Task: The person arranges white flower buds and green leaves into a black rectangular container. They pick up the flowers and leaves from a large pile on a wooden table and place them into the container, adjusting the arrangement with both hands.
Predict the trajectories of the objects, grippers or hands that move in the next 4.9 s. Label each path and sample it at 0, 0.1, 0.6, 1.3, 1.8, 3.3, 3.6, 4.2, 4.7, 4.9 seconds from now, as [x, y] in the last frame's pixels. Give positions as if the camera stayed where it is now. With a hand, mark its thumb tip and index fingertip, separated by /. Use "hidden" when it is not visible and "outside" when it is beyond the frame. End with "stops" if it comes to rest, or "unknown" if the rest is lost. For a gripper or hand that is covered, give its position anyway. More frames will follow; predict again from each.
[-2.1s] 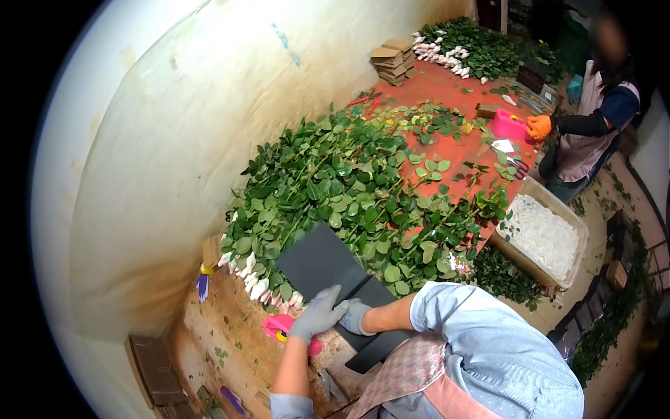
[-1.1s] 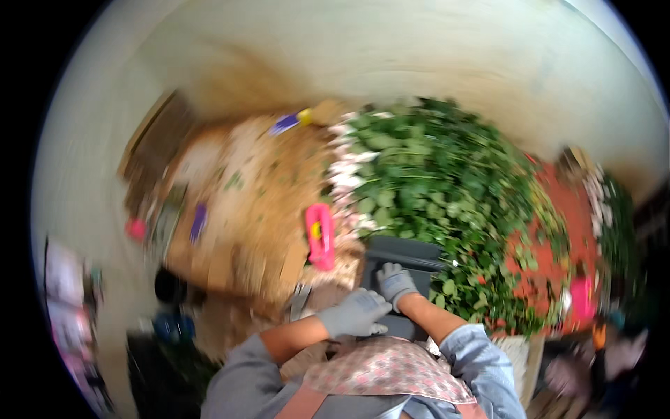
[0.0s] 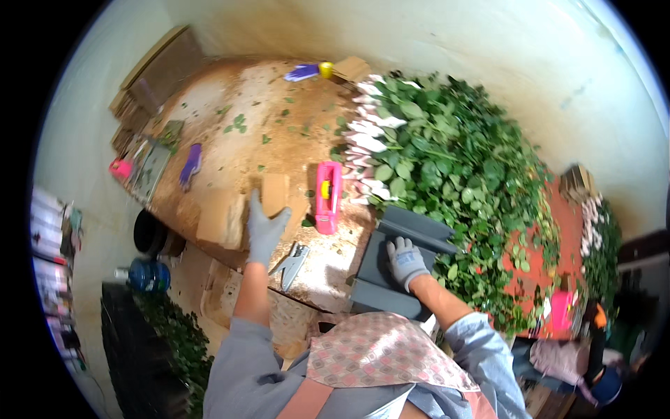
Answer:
black corrugated wrapping sheet: [398, 264] [401, 262] [403, 262] [405, 262] [400, 262] [405, 271] [409, 252] stops
small brown cardboard piece: [275, 195] [296, 204] [378, 266] [381, 259] [386, 255] stops
leafy rose stem: hidden hidden hidden hidden [442, 191] [458, 242] [438, 285] [425, 289] [423, 299] [425, 299]
white mesh bud sleeve: hidden hidden hidden hidden hidden [354, 235] [370, 259] [368, 271] [361, 279] [314, 250]
left hand: [286, 212]/[264, 194] [313, 223]/[305, 206] [370, 269]/[374, 264] [375, 303]/[376, 283] [373, 297]/[376, 277] [370, 298]/[371, 280] [372, 296]/[377, 281] [360, 283]/[366, 275] [353, 273]/[346, 270] [319, 260]/[316, 254]
right hand: [388, 262]/[388, 245] [389, 263]/[389, 245] [387, 262]/[381, 264] [387, 253]/[395, 254] [417, 178]/[420, 172] [471, 248]/[474, 242] [445, 293]/[446, 288] [377, 278]/[372, 269] [376, 279]/[371, 274] [377, 280]/[371, 276]

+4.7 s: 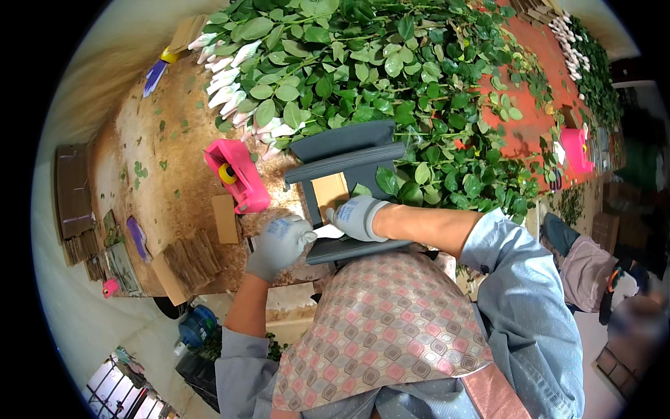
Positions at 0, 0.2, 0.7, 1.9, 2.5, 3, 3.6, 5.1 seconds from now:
leafy rose stem: hidden hidden hidden hidden [391, 22] [425, 64] [419, 189] [412, 195]
white mesh bud sleeve: [325, 233] [260, 237] hidden hidden hidden hidden hidden hidden
white mesh bud sleeve: hidden hidden hidden hidden hidden hidden [328, 210] [269, 231]
left hand: [311, 234]/[304, 233] [271, 243]/[265, 238] [313, 226]/[321, 200] [337, 249]/[343, 232] [334, 252]/[340, 235] [338, 248]/[340, 233] [340, 247]/[344, 231] [281, 230]/[274, 216]
right hand: [342, 222]/[335, 216] [343, 222]/[336, 218] [343, 222]/[337, 218] [336, 216]/[328, 210] [353, 29]/[351, 19] [437, 68]/[422, 52] [412, 190]/[399, 177] [343, 209]/[342, 203]

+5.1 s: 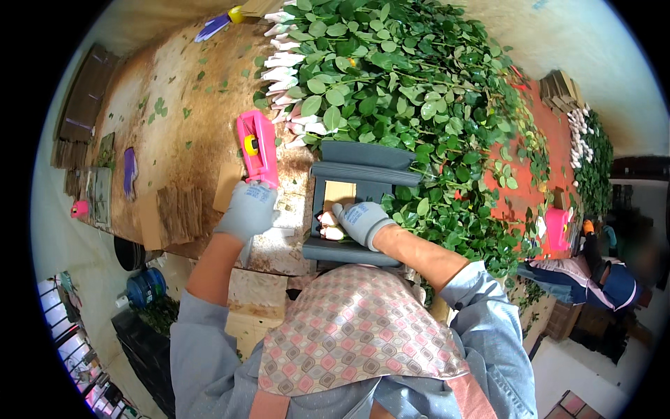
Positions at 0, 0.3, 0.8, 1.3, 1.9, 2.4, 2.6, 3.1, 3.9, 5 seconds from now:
leafy rose stem: hidden hidden hidden hidden [457, 78] [443, 211] [425, 214] [430, 223] [395, 239] [408, 214]
white mesh bud sleeve: hidden hidden hidden hidden hidden hidden [324, 202] hidden hidden [292, 214]
left hand: [278, 217]/[275, 202] [334, 266]/[336, 237] [336, 265]/[341, 233] [332, 258]/[336, 232] [331, 251]/[337, 228] [337, 251]/[338, 229] [339, 252]/[340, 229] [351, 249]/[352, 225] [314, 209]/[315, 195] [343, 262]/[346, 227]
right hand: [341, 217]/[341, 212] [340, 220]/[338, 214] [339, 222]/[337, 219] [356, 106]/[355, 90] [418, 67]/[418, 62] [465, 215]/[459, 204] [449, 223]/[445, 219] [352, 209]/[352, 203] [325, 212]/[326, 198] [347, 212]/[343, 201]

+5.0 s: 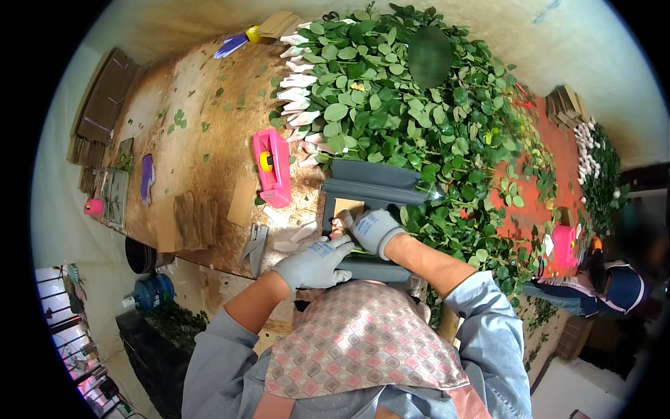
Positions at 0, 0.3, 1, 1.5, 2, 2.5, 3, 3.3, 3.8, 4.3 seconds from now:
leafy rose stem: hidden hidden hidden [424, 107] [470, 30] [508, 96] [442, 192] [433, 217] [422, 221] [415, 223]
white mesh bud sleeve: hidden hidden hidden hidden outside [398, 62] [292, 223] [347, 204] [339, 209] [336, 212]
left hand: [349, 276]/[353, 243] [343, 271]/[349, 238] [341, 271]/[352, 232] [330, 275]/[343, 238] [338, 270]/[346, 234] [343, 268]/[352, 231] [345, 267]/[348, 231] [349, 268]/[352, 235] [348, 270]/[350, 236] [331, 216]/[333, 204]
right hand: [355, 229]/[351, 218] [350, 226]/[345, 219] [420, 224]/[424, 208] [397, 108]/[396, 99] [475, 47]/[474, 33] [523, 109]/[517, 86] [462, 196]/[461, 185] [448, 229]/[446, 221] [372, 221]/[366, 203] [359, 214]/[354, 206]

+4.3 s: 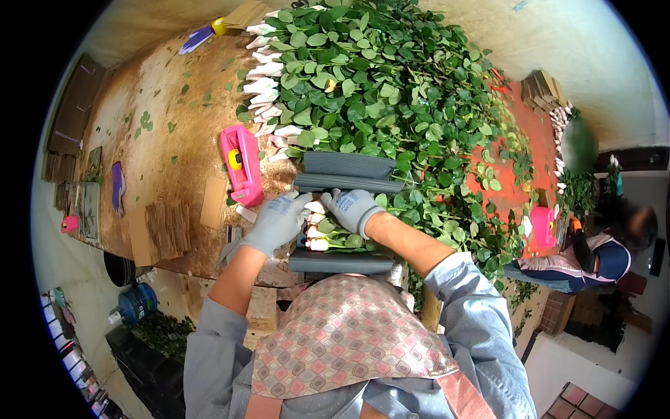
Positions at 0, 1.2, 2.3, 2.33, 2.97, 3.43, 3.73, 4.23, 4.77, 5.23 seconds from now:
leafy rose stem: hidden hidden [400, 72] [399, 66] [425, 51] [455, 57] [433, 57] hidden hidden hidden
leafy rose stem: hidden hidden hidden hidden hidden hidden hidden [427, 160] [422, 201] [406, 215]
white mesh bud sleeve: [312, 206] [271, 199] stops
white mesh bud sleeve: hidden hidden hidden hidden hidden hidden hidden [265, 172] [327, 191] [312, 191]
left hand: [306, 211]/[308, 198] [316, 241]/[325, 229] [314, 241]/[320, 221] [316, 242]/[319, 221] [308, 239]/[317, 222] [310, 239]/[321, 217] [308, 235]/[321, 214] [313, 237]/[320, 219] [314, 236]/[326, 219] [309, 235]/[316, 219]
right hand: [335, 207]/[330, 199] [326, 205]/[328, 198] [391, 75]/[390, 63] [391, 71]/[389, 60] [402, 58]/[401, 48] [470, 62]/[461, 46] [445, 69]/[435, 56] [479, 168]/[460, 146] [446, 208]/[443, 197] [329, 203]/[330, 193]

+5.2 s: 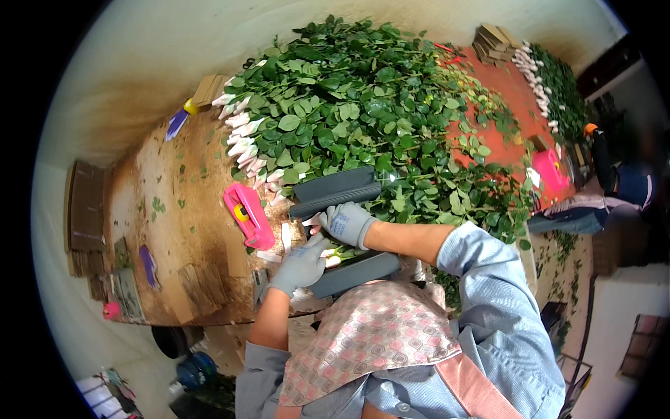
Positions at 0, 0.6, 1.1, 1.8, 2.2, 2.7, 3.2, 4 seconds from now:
leafy rose stem: [396, 209] [392, 210] [389, 209] [390, 210] [379, 207] [379, 201] [368, 205] [368, 205]
white mesh bud sleeve: [313, 220] [307, 223] [304, 222] [294, 223] stops
left hand: [321, 258]/[325, 243] [302, 227]/[296, 225] [291, 225]/[284, 228] [329, 252]/[329, 241] [326, 246]/[325, 237] [319, 245]/[326, 228] [299, 286]/[296, 277] [273, 268]/[271, 253]
right hand: [330, 225]/[329, 216] [328, 224]/[328, 217] [327, 223]/[329, 216] [331, 226]/[326, 214] [342, 228]/[331, 214] [400, 212]/[396, 197] [376, 215]/[374, 193] [375, 220]/[375, 202]

